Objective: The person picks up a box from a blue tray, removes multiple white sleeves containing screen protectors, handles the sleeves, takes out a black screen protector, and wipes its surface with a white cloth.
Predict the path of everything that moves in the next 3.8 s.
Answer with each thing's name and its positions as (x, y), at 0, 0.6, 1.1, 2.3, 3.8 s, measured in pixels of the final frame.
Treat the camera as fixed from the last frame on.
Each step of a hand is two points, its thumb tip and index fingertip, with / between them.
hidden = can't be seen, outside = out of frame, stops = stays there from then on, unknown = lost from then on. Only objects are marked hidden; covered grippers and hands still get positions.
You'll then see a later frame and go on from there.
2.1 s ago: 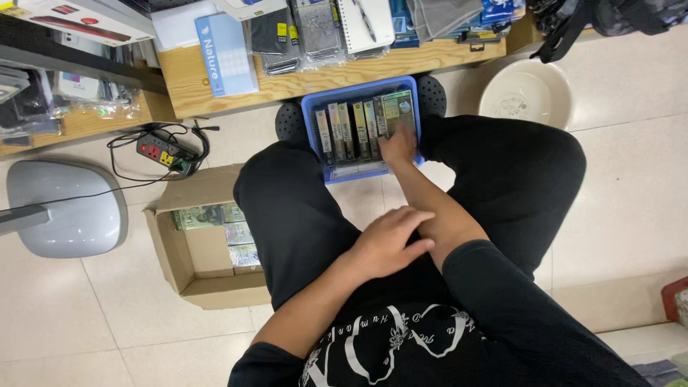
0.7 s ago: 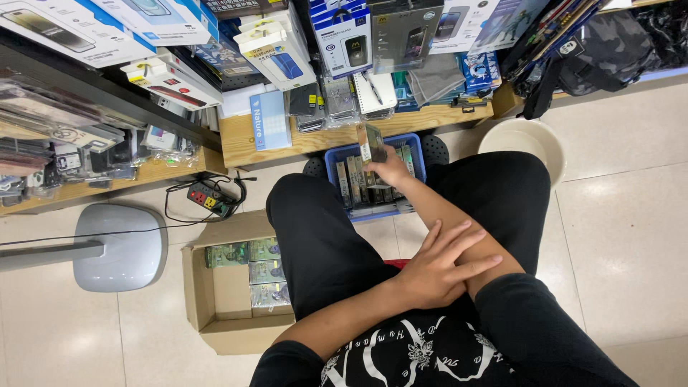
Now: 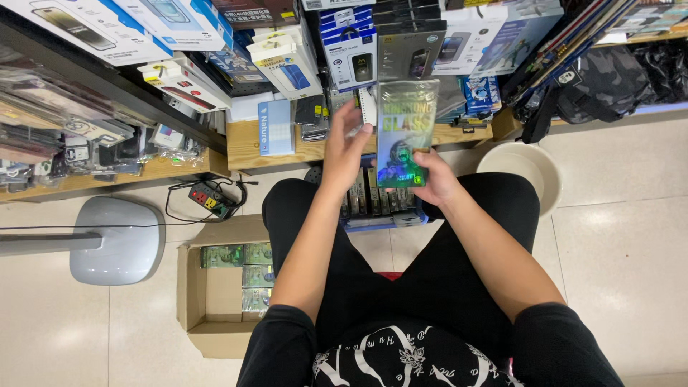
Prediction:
green holographic screen protector box: (405, 133) (358, 146) (382, 158) (393, 160) (380, 147)
left hand: (373, 125)/(353, 100) (385, 165)/(334, 116) (382, 182)/(378, 131) (387, 182)/(387, 139) (382, 172)/(361, 119)
right hand: (415, 153)/(390, 144) (360, 186)/(363, 156) (393, 161)/(393, 140) (414, 144)/(413, 125) (394, 161)/(394, 160)

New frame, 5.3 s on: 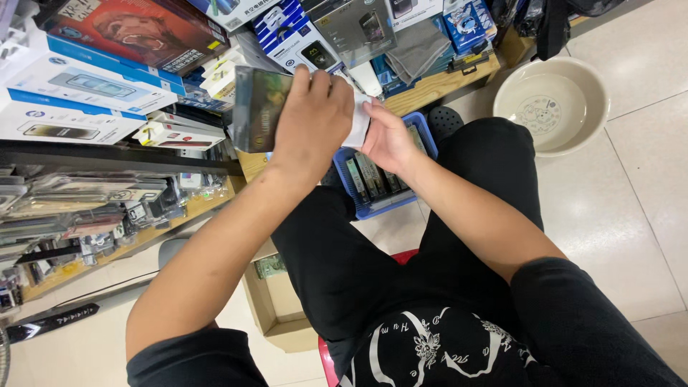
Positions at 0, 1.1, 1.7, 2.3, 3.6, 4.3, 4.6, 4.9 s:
green holographic screen protector box: (274, 110) (337, 151) (343, 168) hidden hidden hidden hidden hidden
stack of white sleeves: (357, 124) (422, 79) (359, 106) (323, 136) (321, 135) (326, 135) stops
single white sleeve: hidden hidden hidden hidden (336, 124) (345, 120) (356, 103) (352, 112)
left hand: (327, 129)/(339, 87) (355, 155)/(326, 159) (358, 131)/(351, 137) (334, 159)/(320, 111) (324, 139)/(312, 123) (313, 141)/(312, 130) (312, 140)/(307, 125) (307, 140)/(310, 131)
right hand: (363, 105)/(357, 97) (437, 60)/(429, 55) (378, 91)/(380, 71) (316, 123)/(323, 66) (349, 136)/(357, 131) (349, 126)/(350, 124) (362, 111)/(361, 108) (357, 116)/(356, 114)

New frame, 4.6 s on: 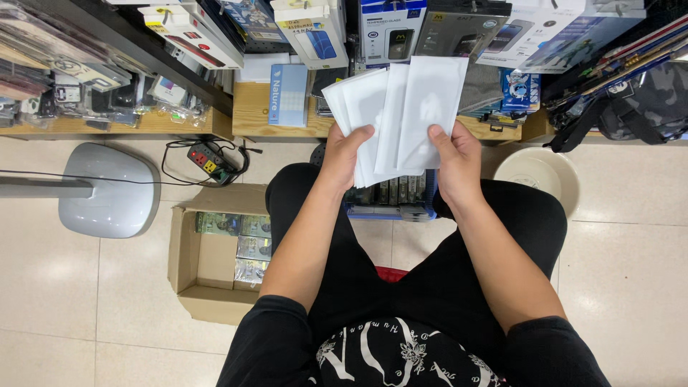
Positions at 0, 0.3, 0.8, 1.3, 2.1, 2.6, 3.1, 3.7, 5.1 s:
stack of white sleeves: (389, 120) (386, 123) (390, 121) (388, 121) (385, 123) (335, 146) (353, 138) (354, 119) (400, 184)
single white sleeve: (431, 113) (422, 119) (434, 114) (429, 118) (416, 120) (384, 153) (384, 149) (419, 128) (469, 86)
left hand: (374, 126)/(370, 107) (365, 123)/(365, 113) (361, 121)/(362, 114) (368, 120)/(362, 111) (387, 120)/(378, 105) (346, 132)/(363, 101) (338, 118)/(366, 108) (343, 112)/(364, 105) (394, 180)/(376, 160)
right hand: (434, 123)/(431, 120) (427, 126)/(423, 123) (439, 124)/(434, 118) (433, 126)/(431, 121) (420, 130)/(419, 122) (391, 158)/(377, 144) (391, 155)/(385, 146) (430, 131)/(422, 130) (469, 98)/(472, 93)

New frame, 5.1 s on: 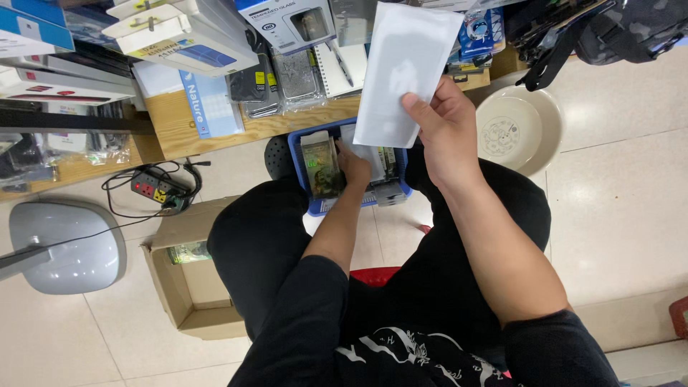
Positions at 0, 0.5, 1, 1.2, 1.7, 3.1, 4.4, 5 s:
stack of white sleeves: (369, 159) (346, 204) (346, 204) (346, 204) (346, 204) (346, 204) (346, 204) hidden
single white sleeve: (404, 75) (369, 91) (327, 160) (323, 157) (333, 183) (287, 112) (393, 227) (370, 209)
black screen protector: hidden hidden hidden hidden hidden (263, 46) (442, 122) (380, 164)
left hand: (360, 160)/(335, 142) (289, 71)/(349, 45) (341, 153)/(355, 129) (336, 150)/(353, 126) (347, 167)/(353, 145) (283, 122)/(299, 117) (380, 216)/(428, 195) (330, 149)/(410, 165)
right hand: (407, 92)/(411, 82) (378, 106)/(380, 91) (508, 246)/(508, 236) (503, 239)/(503, 231) (498, 238)/(499, 231) (312, 159)/(310, 147) (513, 75)/(474, 45) (423, 97)/(387, 82)

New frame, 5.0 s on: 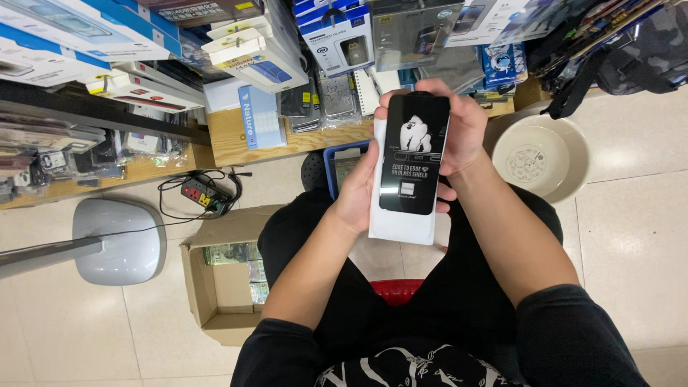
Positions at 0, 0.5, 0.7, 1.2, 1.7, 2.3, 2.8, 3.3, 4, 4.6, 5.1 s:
single white sleeve: (403, 193) (370, 168) (365, 159) (373, 160) (332, 142) (372, 165) (357, 156) (322, 141) (367, 162) (368, 159) (366, 152)
black screen protector: (414, 154) (374, 152) (369, 147) (375, 146) (332, 128) (382, 152) (365, 141) (320, 124) (377, 149) (380, 149) (372, 143)
left hand: (372, 139)/(440, 156) (343, 139)/(401, 124) (337, 136)/(393, 120) (347, 135)/(384, 125) (295, 119)/(354, 102) (349, 138)/(401, 142) (335, 128)/(376, 115) (283, 117)/(337, 95) (347, 131)/(400, 134) (348, 135)/(374, 113) (343, 127)/(390, 116)
right hand: (454, 96)/(424, 83) (428, 75)/(428, 83) (455, 84)/(461, 126) (391, 164)/(381, 95) (360, 231)/(334, 191) (417, 153)/(411, 84) (369, 198)/(350, 139) (363, 223)/(333, 182) (403, 165)/(386, 102) (376, 183)/(357, 119) (401, 149)/(402, 77)

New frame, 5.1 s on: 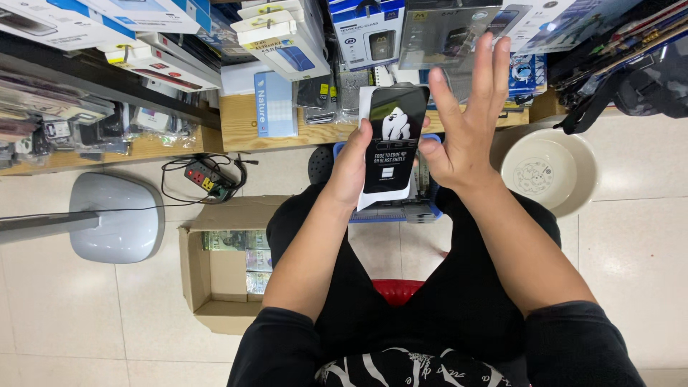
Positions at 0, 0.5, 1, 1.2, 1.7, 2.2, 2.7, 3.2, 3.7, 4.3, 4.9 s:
single white sleeve: (387, 148) (389, 151) (371, 135) (359, 126) (336, 116) (330, 115) (334, 118) (338, 124) (339, 122) (355, 138) (395, 128)
black screen protector: (393, 140) (399, 140) (372, 120) (359, 114) (335, 108) (328, 108) (339, 109) (338, 116) (340, 116) (372, 120) (408, 127)
left hand: (367, 120)/(414, 114) (375, 122)/(413, 118) (343, 96)/(379, 84) (330, 92)/(367, 83) (298, 90)/(351, 66) (288, 93)/(293, 59) (303, 93)/(302, 59) (299, 97)/(308, 66) (300, 96)/(313, 65) (344, 106)/(363, 76) (421, 156)/(396, 91)
right hand: (426, 147)/(435, 74) (423, 138)/(419, 65) (399, 157)/(393, 87) (394, 166)/(383, 103) (391, 190)/(370, 139) (388, 199)/(370, 148) (384, 214)/(354, 168) (399, 208)/(368, 164) (394, 214)/(366, 165) (399, 205)/(363, 162) (459, 134)/(408, 104)

